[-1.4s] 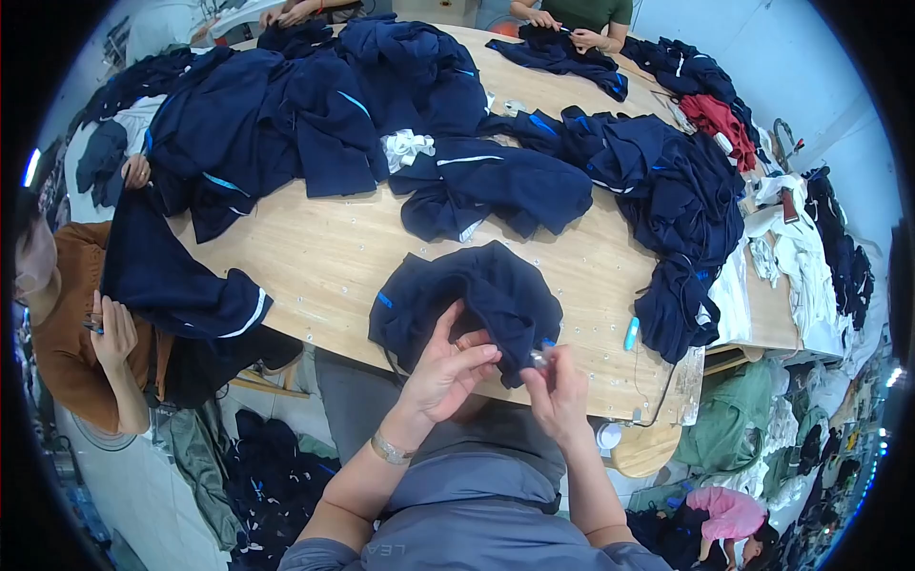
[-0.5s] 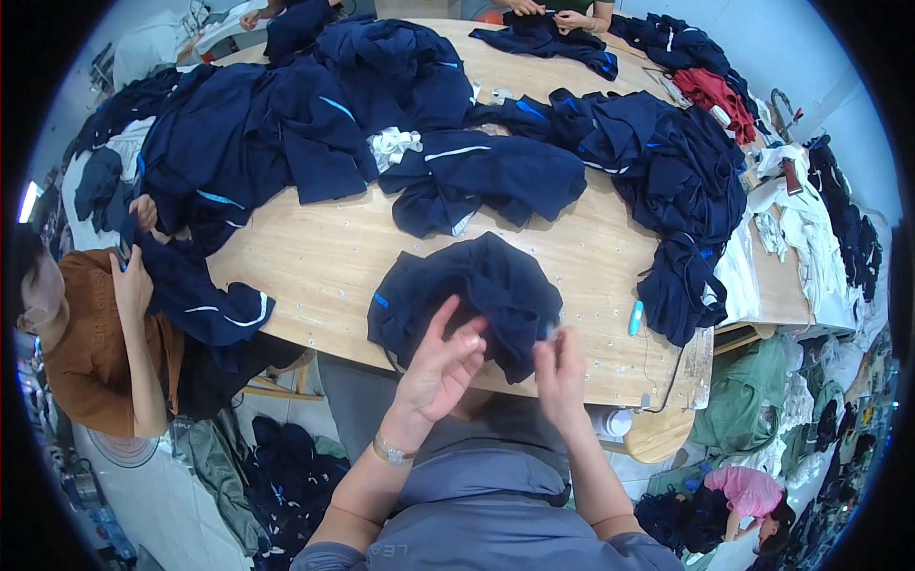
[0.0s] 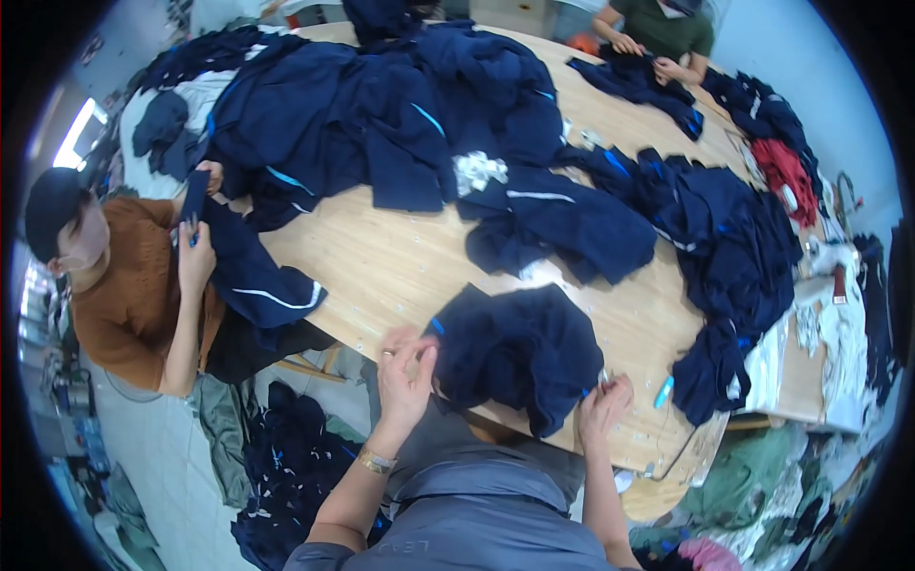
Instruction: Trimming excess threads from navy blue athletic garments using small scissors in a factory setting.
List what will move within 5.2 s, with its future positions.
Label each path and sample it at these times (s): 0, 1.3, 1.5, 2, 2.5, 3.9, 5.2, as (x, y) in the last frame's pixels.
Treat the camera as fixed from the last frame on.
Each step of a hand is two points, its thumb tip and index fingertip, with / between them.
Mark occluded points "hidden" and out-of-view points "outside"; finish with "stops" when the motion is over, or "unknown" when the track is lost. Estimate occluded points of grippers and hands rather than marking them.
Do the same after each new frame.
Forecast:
navy athletic shorts with blue stripes and drawstring: (515, 354) (515, 354) (515, 354) (507, 339) (534, 322) (499, 345) (533, 241)
red-handled metal thread snips: (603, 380) (607, 393) (611, 380) hidden hidden (579, 333) (784, 234)
left hand: (435, 356)/(426, 340) (431, 331)/(407, 292) (433, 319)/(406, 283) (440, 324)/(431, 309) (477, 327)/(483, 309) (514, 273)/(512, 281) (422, 56)/(385, 76)
right hand: (599, 390)/(611, 380) (602, 387)/(625, 374) (604, 379)/(625, 363) (638, 381)/(642, 375) (588, 381)/(602, 366) (553, 348)/(578, 337) (759, 222)/(751, 224)

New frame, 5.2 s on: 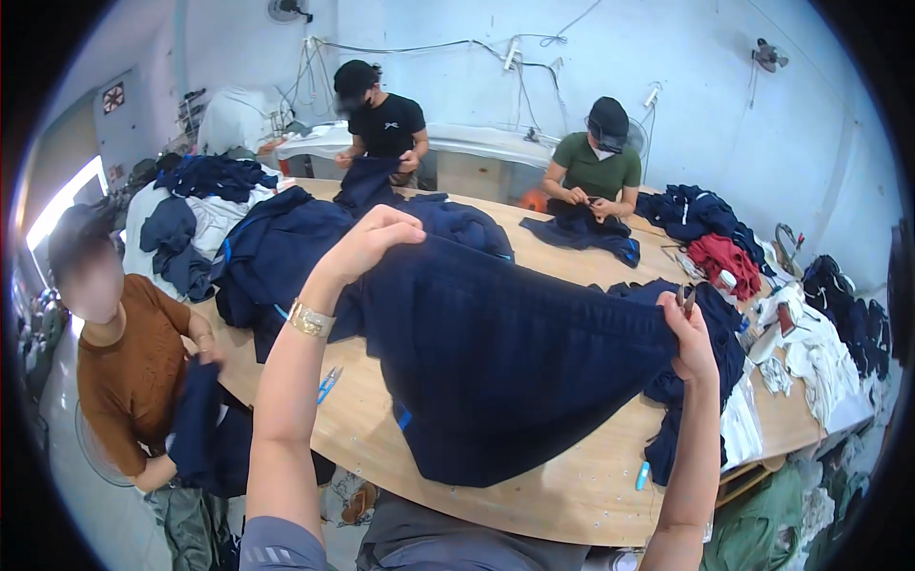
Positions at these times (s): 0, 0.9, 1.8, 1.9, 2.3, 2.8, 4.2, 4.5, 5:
navy athletic shorts with blue stripes and drawstring: (500, 364) (491, 451) (493, 445) (494, 445) (504, 450) (481, 465) (463, 422) (466, 417) (466, 409)
red-handled metal thread snips: (685, 301) (550, 413) (508, 446) (514, 444) (583, 379) (533, 386) (530, 465) (519, 478) (525, 488)
left hand: (422, 238)/(398, 250) (467, 408)/(473, 403) (491, 422)/(488, 421) (490, 420)/(489, 420) (475, 453)/(461, 450) (432, 489)/(416, 478) (485, 500)/(486, 503) (472, 458)/(491, 467) (469, 418)/(499, 419)
right hand: (663, 303)/(659, 307) (555, 412)/(534, 426) (494, 457)/(510, 445) (502, 451)/(515, 443) (564, 379)/(568, 390) (505, 404)/(537, 397) (518, 476)/(533, 464) (517, 484)/(524, 472) (526, 488)/(533, 482)

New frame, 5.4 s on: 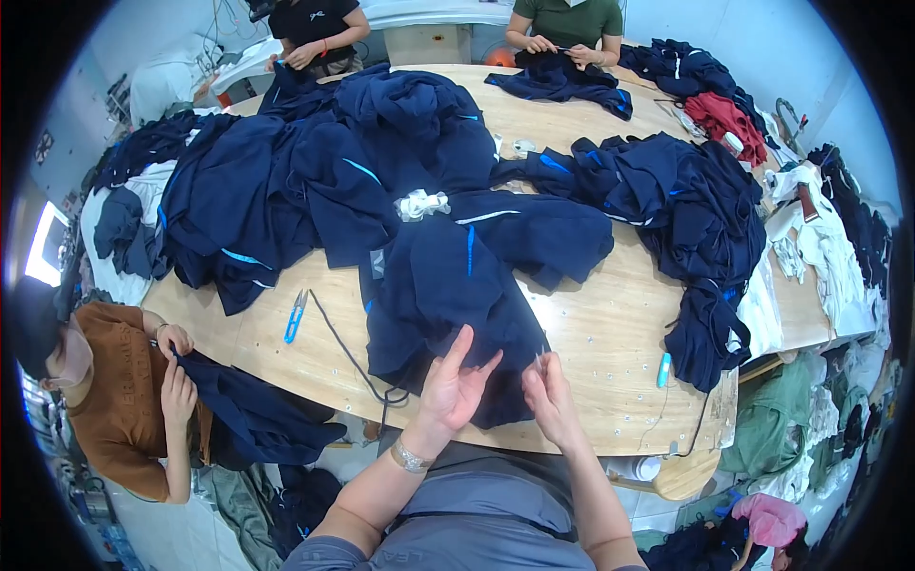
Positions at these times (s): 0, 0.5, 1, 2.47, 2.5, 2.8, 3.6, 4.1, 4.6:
navy athletic shorts with blue stripes and drawstring: (452, 317) (448, 310) (446, 313) (450, 325) (450, 327) (457, 331) (455, 329) (427, 349) (455, 346)
red-handled metal thread snips: (542, 363) (512, 353) (512, 356) (588, 360) (581, 357) (557, 369) (553, 335) (543, 281) (588, 326)
left hand: (456, 331)/(477, 326) (468, 335)/(484, 332) (482, 341)/(480, 351) (474, 347)/(493, 356) (472, 351)/(496, 352) (492, 412)/(496, 403) (402, 352)/(441, 335) (314, 363)/(374, 329) (430, 379)/(402, 358)
right hand: (522, 374)/(533, 379) (495, 362)/(523, 366) (498, 363)/(526, 365) (556, 352)/(549, 347) (560, 352)/(551, 346) (531, 370)/(533, 371) (524, 337)/(516, 338) (512, 289)/(524, 301) (568, 319)/(571, 333)

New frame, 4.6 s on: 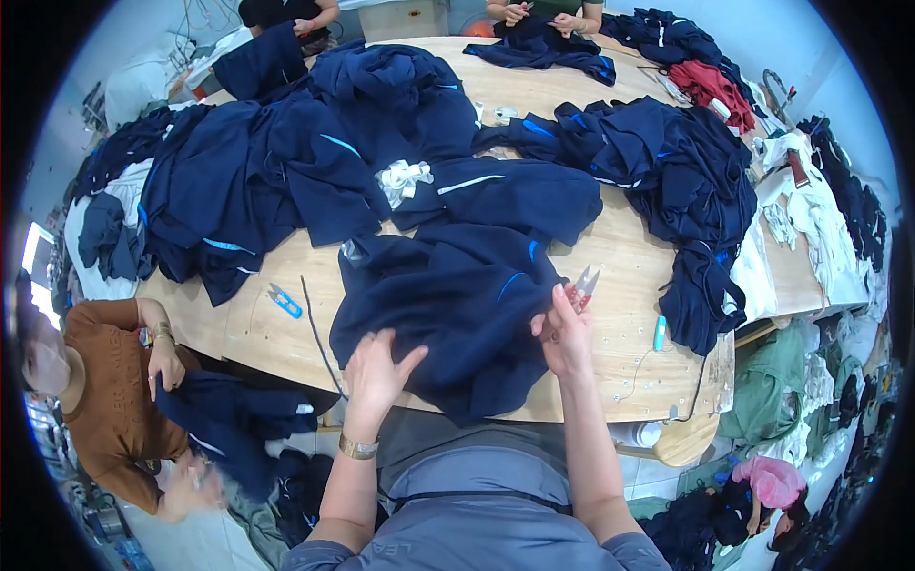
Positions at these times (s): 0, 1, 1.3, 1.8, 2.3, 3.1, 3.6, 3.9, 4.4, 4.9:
navy athletic shorts with blue stripes and drawstring: (446, 317) (447, 315) (445, 318) (450, 324) (477, 299) (441, 323) stops
red-handled metal thread snips: (582, 290) (515, 347) (512, 340) (576, 296) (628, 258) (537, 332) (559, 334) (574, 335) (553, 331) (522, 333)
left hand: (422, 353)/(393, 334) (482, 305)/(478, 310) (487, 311)/(483, 315) (503, 433)/(492, 431) (455, 253)/(456, 249) (456, 355)/(463, 363) (474, 350)/(486, 354) (483, 317)/(488, 325) (491, 321)/(497, 314) (486, 336)/(483, 327)
right hand: (560, 284)/(565, 298) (496, 352)/(527, 356) (494, 353)/(527, 356) (554, 293)/(562, 308) (591, 244)/(615, 248) (515, 346)/(529, 337) (526, 351)/(544, 345) (534, 346)/(556, 344) (541, 337)/(547, 345) (512, 339)/(535, 344)

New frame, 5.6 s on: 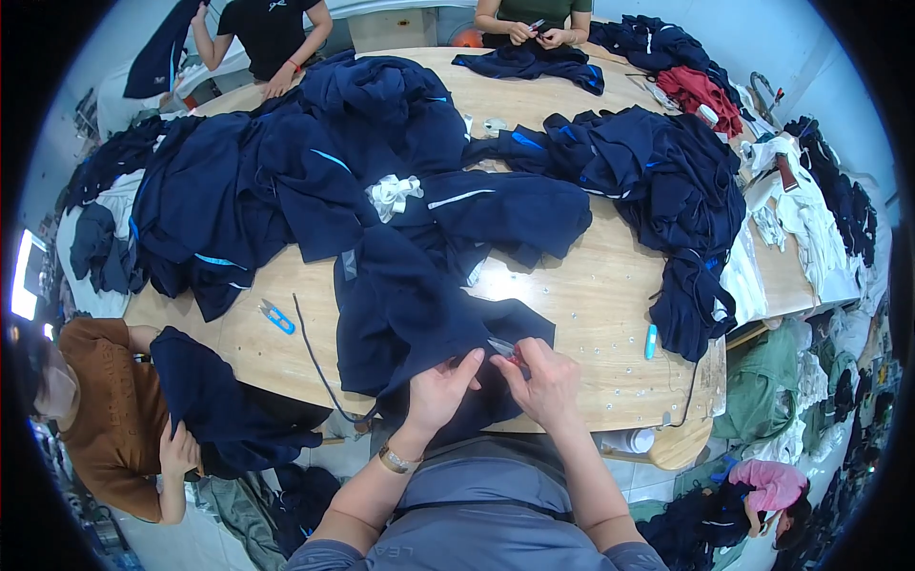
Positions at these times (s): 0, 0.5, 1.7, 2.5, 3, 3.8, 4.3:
navy athletic shorts with blue stripes and drawstring: (429, 335) (430, 335) (429, 336) (431, 344) (438, 348) stops
red-handled metal thread snips: (506, 350) (506, 348) (503, 354) (581, 311) (560, 312) (507, 342) (506, 348)
left hand: (479, 357)/(475, 341) (480, 358)/(476, 342) (478, 362)/(475, 349) (484, 354)/(474, 326) (460, 321)/(462, 323) (471, 321)/(461, 324) (465, 316)/(462, 318)
right hand: (498, 358)/(522, 360) (496, 356)/(518, 358) (493, 364)/(517, 364) (536, 327)/(557, 331) (525, 323)/(541, 325) (504, 357)/(528, 354) (500, 363)/(532, 353)

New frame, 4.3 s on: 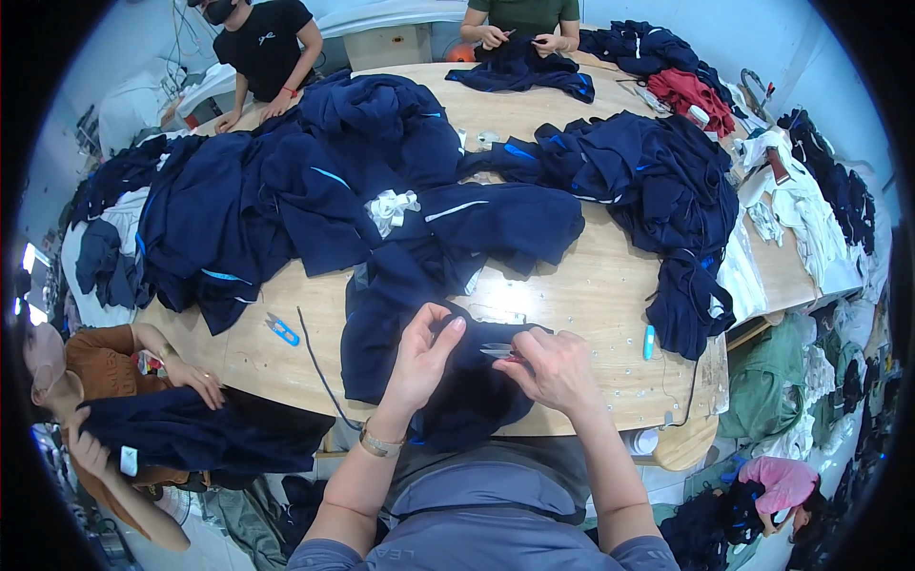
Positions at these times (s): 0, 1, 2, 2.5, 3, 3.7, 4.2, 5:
navy athletic shorts with blue stripes and drawstring: (440, 354) (441, 355) (438, 355) (437, 357) (433, 357) (438, 354) (431, 340) (425, 340)
red-handled metal thread snips: (502, 351) (499, 352) (545, 311) (538, 328) (535, 314) (534, 337) (571, 322) (598, 335)
left hand: (460, 321)/(458, 324) (436, 312)/(448, 318) (451, 312)/(454, 317) (448, 305)/(460, 316) (460, 309)/(462, 319) (461, 320)/(459, 304) (426, 250)/(412, 229) (528, 307)/(533, 304)
right hand: (496, 366)/(527, 355) (488, 367)/(516, 357) (520, 318)/(524, 330) (511, 326)/(512, 315) (516, 318)/(513, 315) (507, 331)/(511, 326) (550, 321)/(544, 326) (600, 336)/(574, 343)

